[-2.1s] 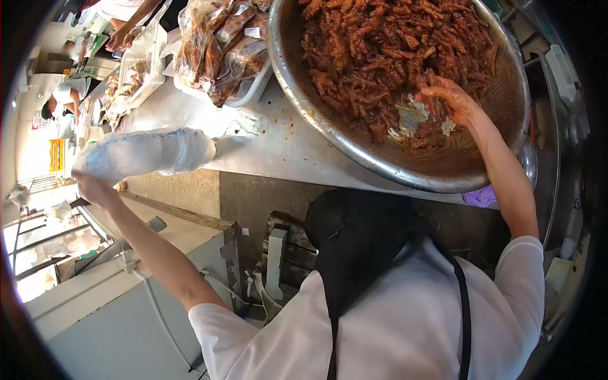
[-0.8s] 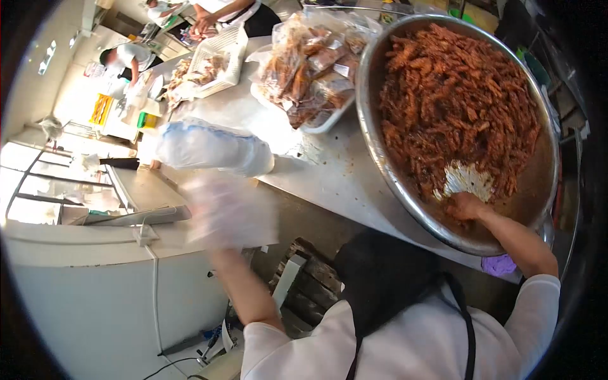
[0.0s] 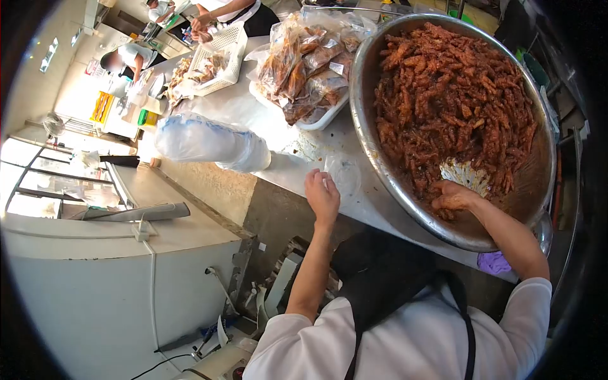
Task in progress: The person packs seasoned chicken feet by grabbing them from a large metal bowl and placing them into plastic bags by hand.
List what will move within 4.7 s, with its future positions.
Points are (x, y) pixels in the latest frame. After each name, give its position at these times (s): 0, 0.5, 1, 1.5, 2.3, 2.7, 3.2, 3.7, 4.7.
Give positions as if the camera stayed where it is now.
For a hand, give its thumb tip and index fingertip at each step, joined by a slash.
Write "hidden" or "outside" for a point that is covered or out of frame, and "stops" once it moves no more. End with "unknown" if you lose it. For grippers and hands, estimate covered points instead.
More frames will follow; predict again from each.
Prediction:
clear plastic bag: (340, 176) (320, 171) (314, 159) (289, 128) (312, 58) (313, 50) stops
clear plastic bag: hidden hidden hidden hidden hidden (197, 137) (187, 140) (193, 140) (328, 183)
handful of seasoned chicken feet: (445, 204) (487, 201) (355, 168) (286, 164) (307, 76) (306, 70) stops
left hand: (332, 179)/(326, 175) (308, 168)/(303, 162) (294, 163)/(290, 156) (259, 83)/(263, 82) (298, 88)/(295, 80) (172, 131)/(165, 137) (155, 138)/(159, 137) (162, 135)/(165, 129) (315, 150)/(313, 152)
right hand: (434, 208)/(433, 188) (475, 199)/(476, 190) (328, 150)/(329, 160) (365, 102)/(360, 99) (422, 167)/(412, 153) (369, 130)/(370, 120) (227, 138)/(231, 142) (224, 135)/(232, 141) (430, 179)/(426, 166)

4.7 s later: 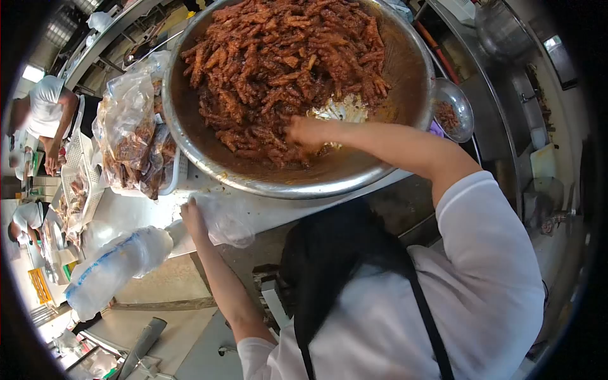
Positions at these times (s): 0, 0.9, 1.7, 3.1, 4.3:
clear plastic bag: (224, 218) (228, 213) (216, 219) (199, 245) (115, 194)
handful of seasoned chicken feet: hidden (343, 133) (290, 88) (367, 115) (150, 221)
left hand: (191, 202)/(192, 203) (245, 230)/(219, 229) (203, 239)/(204, 246) (181, 258)/(186, 258) (55, 195)/(60, 189)
right hand: (302, 145)/(290, 137) (354, 132)/(346, 127) (287, 85)/(285, 78) (364, 128)/(359, 117) (208, 114)/(204, 121)

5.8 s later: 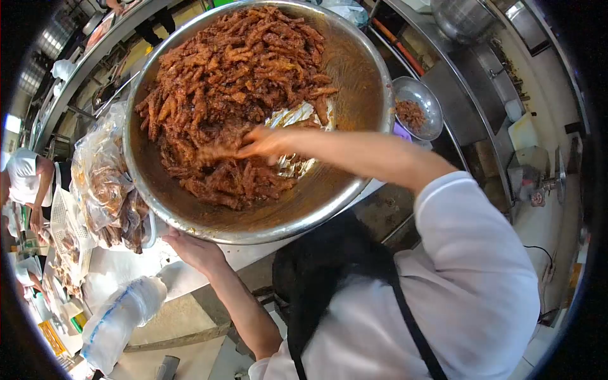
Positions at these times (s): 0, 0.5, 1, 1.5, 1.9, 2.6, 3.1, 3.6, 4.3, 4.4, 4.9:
large metal bowl: (258, 122) (249, 120) (251, 123) (252, 126) (253, 123) (270, 118) (258, 122) (252, 125) (247, 129) stops
pile of seasoned chicken feet: (233, 103) (226, 106) (228, 95) (232, 102) (234, 101) (257, 94) (238, 100) (234, 109) (240, 111) (240, 113) (230, 105)
left hand: (165, 236)/(174, 211) (189, 246)/(206, 223) (162, 245)/(191, 222) (164, 245)/(195, 226) (164, 245)/(194, 227) (167, 241)/(192, 218) (166, 241)/(192, 229) (166, 234)/(184, 220) (146, 229)/(167, 214) (145, 228)/(169, 217) (131, 221)/(148, 205)
right hand: (244, 147)/(253, 142) (265, 136)/(270, 150) (203, 134)/(206, 142) (259, 121)/(254, 115) (262, 142)/(256, 126) (396, 50)/(399, 46) (308, 30)/(312, 28) (304, 64)/(307, 75) (313, 118)/(320, 121) (296, 131)/(300, 138) (211, 99)/(191, 113)

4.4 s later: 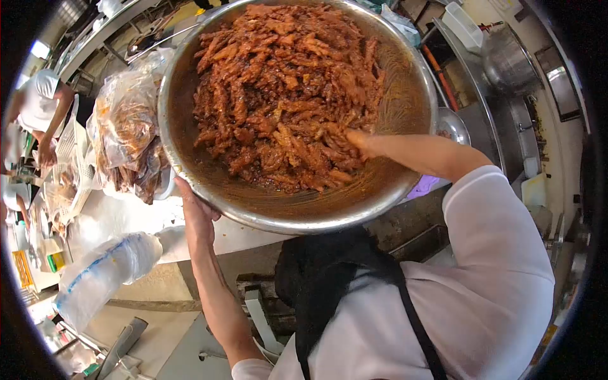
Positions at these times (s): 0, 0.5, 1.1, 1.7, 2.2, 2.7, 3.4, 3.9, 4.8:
clear plastic bag: hidden hidden hidden hidden hidden hidden (95, 285) (92, 280) (163, 310)
handful of seasoned chicken feet: hidden hidden hidden hidden hidden hidden hidden (338, 150) (329, 137)
pile of seasoned chicken feet: (288, 95) (291, 82) (285, 91) (281, 91) (277, 97) (287, 88) (274, 96) stops
left hand: (175, 178)/(202, 174) (160, 166)/(179, 155) (166, 166)/(183, 161) (161, 163)/(191, 166) (159, 165)/(190, 164) (147, 148)/(176, 146) (111, 270)/(112, 257) (63, 304)/(57, 299) (124, 277)/(123, 267)
right hand: (341, 127)/(341, 135) (279, 70)/(254, 76) (365, 79)/(362, 91) (266, 57)/(263, 69) (328, 139)/(330, 157) (288, 82)/(263, 96) (318, 111)/(328, 122) (338, 159)/(325, 143) (334, 139)/(330, 126)

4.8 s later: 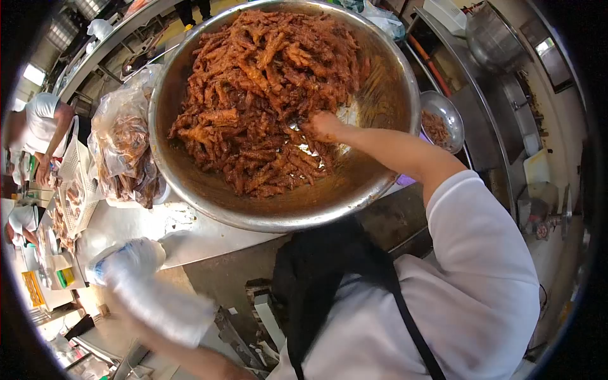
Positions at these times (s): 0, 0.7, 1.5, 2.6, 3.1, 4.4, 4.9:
clear plastic bag: (161, 306) (212, 228) (166, 241) (162, 256) (157, 243) (120, 166) (147, 210)
handful of seasoned chicken feet: (315, 131) (351, 153) (188, 236) hidden hidden (150, 170) (146, 229)
left hand: (125, 274)/(124, 266) (216, 246)/(207, 247) (153, 262)/(149, 257) (135, 262)/(134, 252) (174, 258)/(169, 252) (128, 226)/(126, 215) (150, 225)/(153, 210)
right hand: (320, 133)/(315, 121) (348, 165)/(343, 153) (165, 238)/(173, 244) (168, 257)/(175, 257) (113, 239)/(117, 246) (28, 146)/(32, 156) (87, 219)/(93, 221)

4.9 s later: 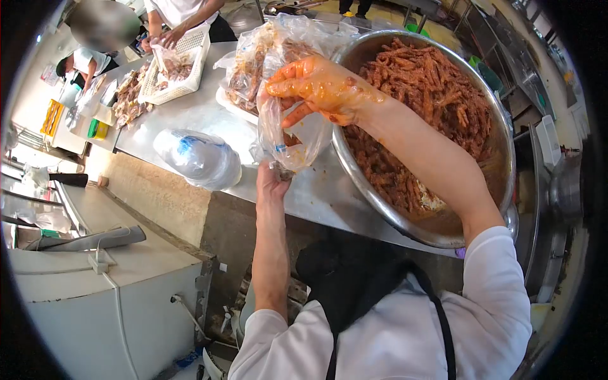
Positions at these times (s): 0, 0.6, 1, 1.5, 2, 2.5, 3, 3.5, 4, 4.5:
clear plastic bag: (290, 133) (283, 139) (266, 144) (296, 141) (312, 133) (295, 111) (293, 39) (315, 41) stops
clear plastic bag: hidden hidden hidden hidden (261, 158) (275, 166) (299, 185) (314, 201) (321, 200) (322, 196)
handful of seasoned chicken feet: (288, 147) (276, 150) (281, 152) (289, 154) (292, 147) (296, 137) (294, 61) hidden hidden hidden
left hand: (272, 147)/(282, 137) (254, 161)/(263, 153) (263, 167)/(283, 153) (262, 153)/(279, 140) (260, 150)/(273, 140) (256, 169)/(257, 162) (275, 171)/(255, 155) (300, 176)/(287, 155) (312, 191)/(285, 172) (319, 212)/(311, 209)
right hand: (271, 87)/(265, 95) (286, 119)/(294, 121) (252, 102)/(257, 113) (296, 103)/(297, 108) (320, 102)/(317, 100) (280, 54)/(280, 68) (304, 4)/(307, 7) (435, 179)/(440, 181) (445, 185)/(443, 180) (432, 181)/(430, 171)

